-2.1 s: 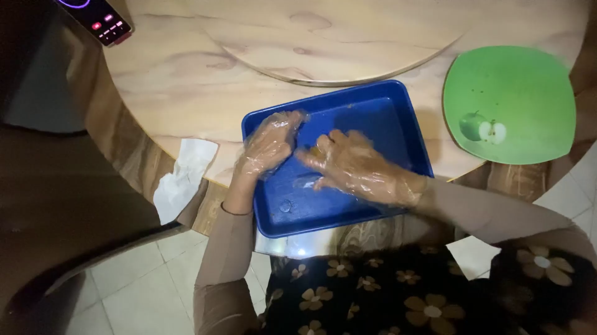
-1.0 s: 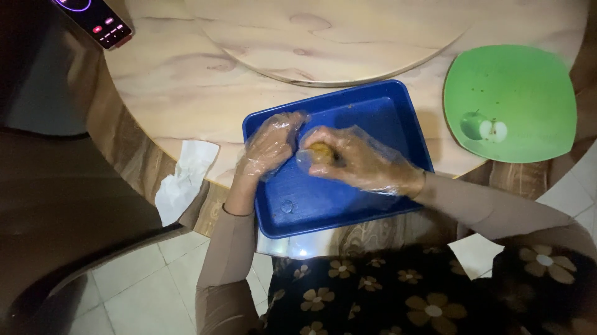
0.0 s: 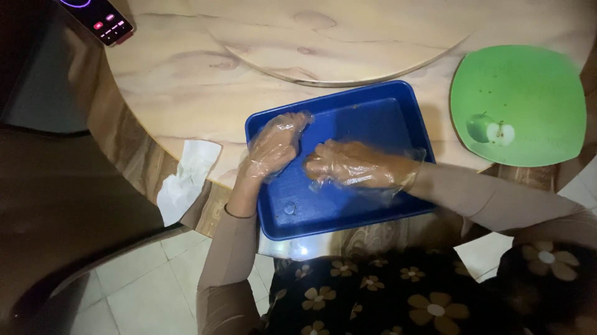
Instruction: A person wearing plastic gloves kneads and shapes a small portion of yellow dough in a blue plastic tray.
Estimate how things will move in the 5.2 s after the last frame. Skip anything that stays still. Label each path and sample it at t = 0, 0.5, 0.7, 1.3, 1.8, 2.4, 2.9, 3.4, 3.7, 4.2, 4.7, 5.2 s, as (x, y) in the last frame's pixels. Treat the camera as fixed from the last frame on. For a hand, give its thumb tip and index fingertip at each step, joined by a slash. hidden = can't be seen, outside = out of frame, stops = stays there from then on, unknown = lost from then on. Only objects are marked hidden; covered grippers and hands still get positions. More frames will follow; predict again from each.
yellow dough: (315, 167) (311, 169) (332, 151) (343, 151) (348, 150) (337, 162) stops
left hand: (294, 135)/(305, 131) (303, 138)/(313, 127) (335, 193)/(329, 137) (329, 161)/(331, 145) (347, 156)/(340, 147) (328, 171)/(333, 153) (327, 171)/(325, 157) (328, 197)/(320, 152) (319, 182)/(312, 166) (320, 171)/(325, 160) (326, 173)/(325, 162) (326, 167)/(327, 155)
right hand: (301, 151)/(312, 170) (311, 177)/(302, 147) (348, 141)/(343, 130) (349, 175)/(348, 141) (358, 156)/(354, 140) (347, 171)/(348, 152) (342, 166)/(338, 160) (347, 184)/(340, 151) (365, 174)/(361, 155) (364, 171)/(357, 165) (346, 176)/(339, 159) (338, 169)/(344, 163)

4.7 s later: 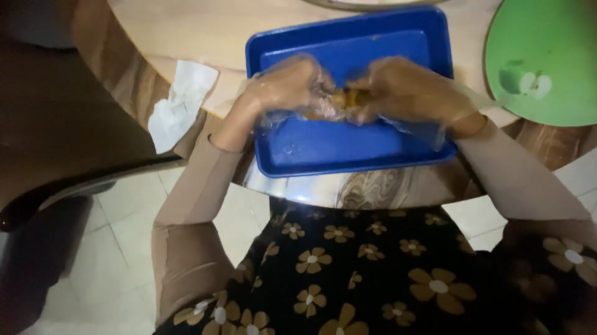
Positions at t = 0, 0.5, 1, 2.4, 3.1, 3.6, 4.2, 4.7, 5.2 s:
yellow dough: (343, 100) (344, 105) (341, 104) (341, 87) (347, 83) (340, 94) (348, 96) (345, 95) (345, 86)
left hand: (333, 111)/(334, 99) (334, 106)/(337, 91) (333, 131)/(346, 87) (324, 109)/(328, 88) (341, 104)/(346, 58) (332, 96)/(332, 87) (351, 148)/(338, 71) (351, 109)/(335, 90) (353, 110)/(335, 96)
right hand: (355, 115)/(349, 96) (347, 109)/(353, 103) (349, 105)/(345, 84) (344, 71)/(341, 84) (348, 73)/(356, 87) (344, 91)/(341, 71) (352, 123)/(333, 68) (338, 103)/(336, 84) (351, 106)/(343, 67)

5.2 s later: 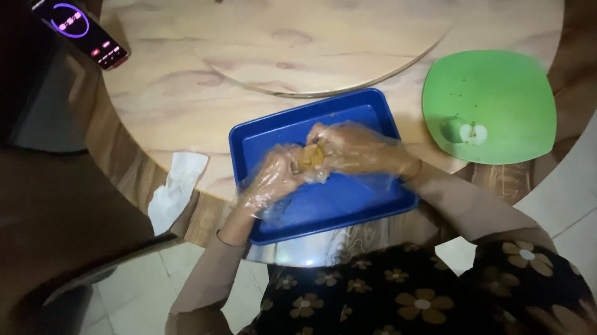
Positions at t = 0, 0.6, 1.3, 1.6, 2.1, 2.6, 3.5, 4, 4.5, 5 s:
yellow dough: (312, 156) (307, 174) (309, 167) (313, 170) (315, 167) (312, 161) (322, 160) (325, 158) (330, 176) (308, 165)
blue plastic tray: (322, 166) (322, 166) (322, 166) (322, 166) (322, 166) (322, 166) (322, 166) (322, 166) (327, 177) (307, 163)
left hand: (321, 175)/(306, 164) (294, 177)/(294, 153) (300, 184)/(301, 168) (299, 183)/(296, 172) (322, 180)/(316, 152) (317, 172)/(309, 157) (310, 163)/(311, 158) (306, 180)/(291, 160) (314, 179)/(306, 173) (318, 174)/(302, 176)
right hand: (319, 171)/(307, 143) (310, 177)/(295, 152) (314, 176)/(311, 150) (315, 172)/(306, 158) (301, 152)/(306, 149) (308, 179)/(300, 159) (317, 139)/(326, 149) (343, 172)/(340, 151) (351, 187)/(320, 155) (318, 182)/(296, 154)

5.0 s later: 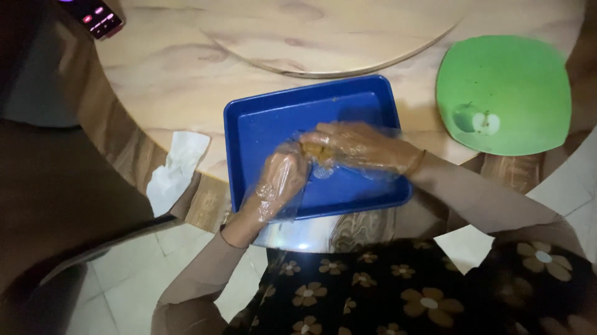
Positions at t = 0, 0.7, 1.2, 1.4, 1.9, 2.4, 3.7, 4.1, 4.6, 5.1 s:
yellow dough: (316, 152) (311, 145) (313, 148) (313, 148) (318, 152) (289, 173) (300, 142) (315, 138) (308, 137) (305, 148)
left hand: (325, 161)/(308, 162) (334, 186)/(302, 159) (323, 162)/(306, 149) (313, 160)/(305, 157) (331, 166)/(313, 117) (373, 254)/(404, 240) (276, 121)/(269, 118) (315, 155)/(316, 135) (309, 150)/(311, 139) (302, 160)/(308, 147)
right hand: (328, 170)/(306, 139) (323, 161)/(298, 126) (316, 157)/(296, 136) (314, 158)/(300, 140) (331, 103)/(325, 47) (373, 70)/(325, 43) (294, 150)/(280, 129) (318, 171)/(308, 138) (308, 149)/(315, 140) (309, 152)/(310, 144)

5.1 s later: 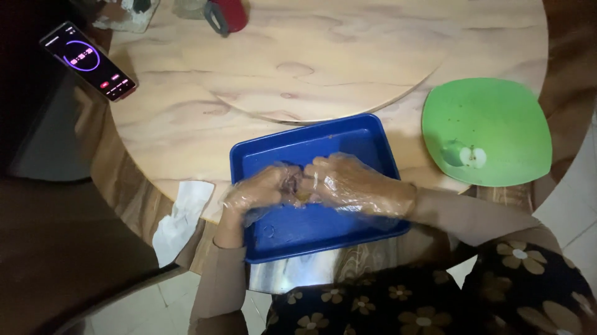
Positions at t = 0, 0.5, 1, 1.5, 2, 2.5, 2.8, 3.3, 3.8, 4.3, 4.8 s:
yellow dough: (303, 195) (318, 198) (330, 197) (330, 197) (330, 197) (330, 197) (330, 197) (330, 197) (330, 197) (313, 202) (308, 199)
left hand: (301, 206)/(307, 193) (298, 205)/(304, 191) (300, 206)/(301, 193) (302, 207)/(302, 193) (300, 208)/(302, 193) (299, 208)/(300, 193) (300, 208)/(300, 193) (300, 208)/(301, 192) (300, 209)/(302, 195) (294, 199)/(304, 190) (291, 200)/(308, 193)
right hand: (307, 199)/(308, 191) (327, 199)/(328, 203) (451, 61)/(444, 20) (421, 103)/(390, 91) (458, 111)/(453, 72) (439, 74)/(427, 29) (429, 75)/(430, 35) (435, 74)/(436, 32) (354, 167)/(372, 202) (322, 232)/(334, 208) (322, 203)/(322, 195)

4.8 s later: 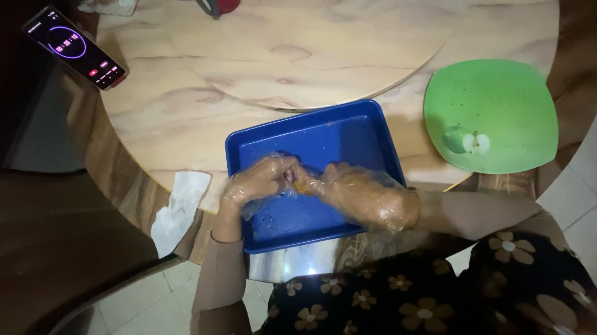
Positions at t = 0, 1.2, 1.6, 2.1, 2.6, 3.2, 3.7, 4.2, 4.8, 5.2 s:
yellow dough: (306, 186) (313, 191) (308, 184) hidden hidden hidden (304, 190) (304, 191) (327, 189) (327, 189)
left hand: (289, 187)/(306, 181) (305, 204)/(300, 183) (290, 193)/(291, 175) (289, 193)/(286, 175) (290, 192)/(286, 175) (287, 191)/(285, 177) (277, 186)/(286, 174) (284, 191)/(284, 178) (292, 192)/(285, 174) (291, 194)/(284, 174)
right hand: (320, 191)/(321, 182) (336, 194)/(306, 182) (302, 220)/(281, 178) (304, 197)/(297, 174) (322, 226)/(328, 201) (293, 201)/(302, 186) (317, 234)/(299, 197) (308, 205)/(300, 186) (320, 191)/(313, 159) (332, 166)/(320, 129)

